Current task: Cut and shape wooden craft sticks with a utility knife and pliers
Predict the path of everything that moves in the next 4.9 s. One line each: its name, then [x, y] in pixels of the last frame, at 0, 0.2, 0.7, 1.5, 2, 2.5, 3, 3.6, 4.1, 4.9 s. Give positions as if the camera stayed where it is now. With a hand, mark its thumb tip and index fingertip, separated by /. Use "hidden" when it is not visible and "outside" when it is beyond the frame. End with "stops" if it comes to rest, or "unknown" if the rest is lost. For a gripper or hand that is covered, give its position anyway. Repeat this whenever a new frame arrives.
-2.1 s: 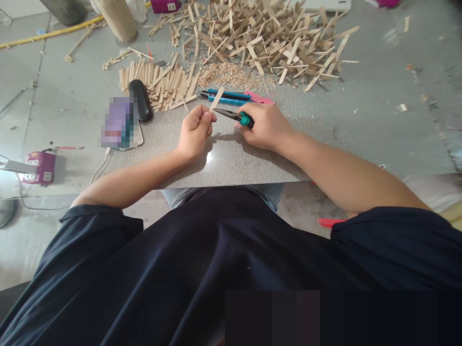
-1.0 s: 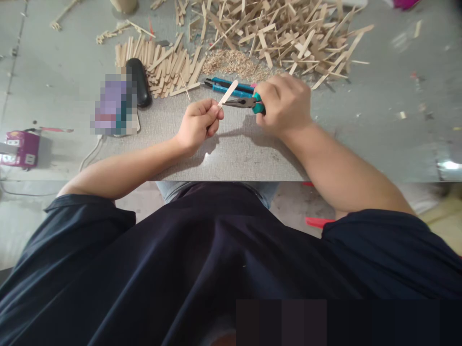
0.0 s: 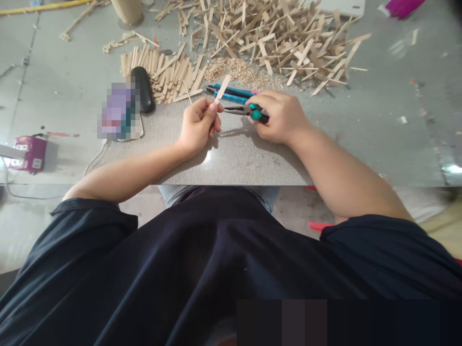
wooden craft stick: [219, 95] [220, 95] [221, 96] [222, 100] [224, 101] [225, 102] [224, 102] [228, 107] stops
left hand: [218, 97]/[216, 113] [219, 98]/[216, 113] [218, 97]/[218, 114] [223, 104]/[221, 115] [223, 108]/[223, 116] [224, 108]/[225, 117] [223, 109]/[219, 120] [225, 114]/[222, 124] stops
right hand: [245, 122]/[239, 112] [247, 121]/[239, 112] [252, 121]/[238, 113] [247, 122]/[238, 116] [246, 123]/[240, 116] [247, 123]/[241, 117] [248, 121]/[244, 115] [247, 127]/[244, 124] [244, 127]/[240, 121] [248, 125]/[244, 114]

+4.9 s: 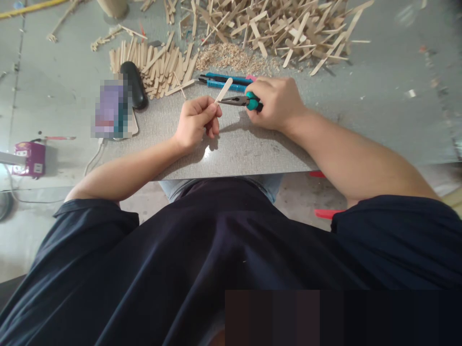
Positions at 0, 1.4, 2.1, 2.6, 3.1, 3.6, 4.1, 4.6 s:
wooden craft stick: [220, 96] [218, 92] [219, 94] [220, 94] [217, 92] [214, 88] [218, 91] [219, 92]
needle-nose pliers with green and black handles: [247, 101] [243, 107] [248, 96] [251, 92] [247, 97] [247, 97] [247, 99] [246, 101]
left hand: [218, 101]/[215, 116] [219, 96]/[221, 115] [217, 97]/[216, 114] [219, 95]/[217, 112] [219, 91]/[217, 109] [217, 83]/[215, 105] [220, 95]/[217, 108] [222, 99]/[218, 110]
right hand: [244, 114]/[239, 102] [234, 121]/[238, 114] [250, 107]/[246, 92] [249, 105]/[245, 91] [242, 113]/[238, 102] [238, 112]/[240, 102] [237, 113]/[239, 105] [238, 114]/[239, 107]

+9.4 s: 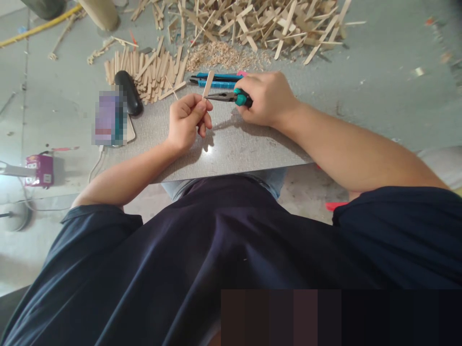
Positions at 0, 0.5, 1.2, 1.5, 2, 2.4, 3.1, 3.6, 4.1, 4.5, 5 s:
wooden craft stick: [206, 91] [204, 98] [203, 109] [208, 87] [211, 89] [213, 87] [218, 93] [217, 92] [222, 99] [224, 106] [224, 105]
needle-nose pliers with green and black handles: [235, 97] [234, 105] [233, 108] [237, 95] [237, 98] [240, 95] [242, 101] [242, 99] [248, 100] [249, 102] [248, 105]
left hand: [208, 93]/[206, 111] [207, 89]/[201, 100] [205, 95]/[198, 107] [210, 94]/[202, 104] [201, 87]/[202, 100] [202, 88]/[203, 99] [209, 93]/[207, 104] [210, 93]/[208, 105] [219, 99]/[213, 113] [219, 103]/[214, 119] [220, 104]/[210, 119]
right hand: [235, 113]/[232, 101] [238, 115]/[233, 106] [238, 116]/[233, 110] [231, 108]/[234, 102] [229, 115]/[234, 107] [232, 113]/[238, 103] [232, 117]/[242, 109] [232, 117]/[240, 111] [234, 120]/[248, 114] [232, 122]/[251, 112] [229, 123]/[246, 115]

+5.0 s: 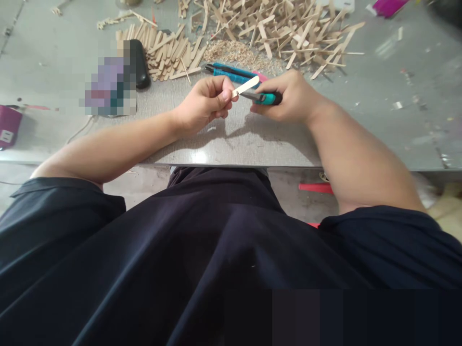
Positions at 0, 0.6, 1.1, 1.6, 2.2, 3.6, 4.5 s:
wooden craft stick: [242, 89] [232, 69] [230, 68] [227, 66] [238, 75] [241, 97] [244, 80]
needle-nose pliers with green and black handles: [263, 97] [255, 91] [263, 76] [259, 84] [264, 84] [262, 99] [262, 94]
left hand: [237, 89]/[225, 101] [235, 79]/[234, 103] [227, 76]/[229, 99] [227, 71]/[224, 94] [232, 78]/[232, 101] [237, 92]/[225, 114] [247, 81]/[230, 113]
right hand: [241, 112]/[257, 110] [238, 105]/[252, 104] [249, 89]/[254, 84] [247, 102]/[252, 93] [248, 101]/[252, 94] [245, 116]/[257, 111] [241, 109]/[252, 107]

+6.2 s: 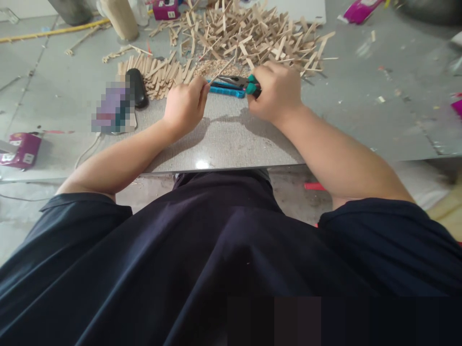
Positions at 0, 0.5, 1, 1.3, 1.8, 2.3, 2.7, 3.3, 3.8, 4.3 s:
needle-nose pliers with green and black handles: [247, 85] [249, 81] [246, 84] [242, 89] [243, 91] [245, 97] [249, 97] [246, 88] [244, 86] [242, 91]
left hand: [210, 84]/[204, 99] [213, 88]/[213, 106] [211, 87]/[213, 102] [216, 98]/[213, 108] [215, 101]/[213, 110] [215, 100]/[214, 106] [218, 93]/[215, 104] [213, 90]/[212, 98] [217, 93]/[215, 103] [214, 93]/[213, 102]
right hand: [249, 96]/[242, 92] [248, 92]/[243, 83] [248, 99]/[243, 84] [244, 100]/[236, 92] [245, 101]/[240, 97] [229, 115]/[246, 112] [235, 122]/[248, 114] [239, 102]/[242, 97] [240, 99]/[239, 90] [238, 103]/[242, 102]

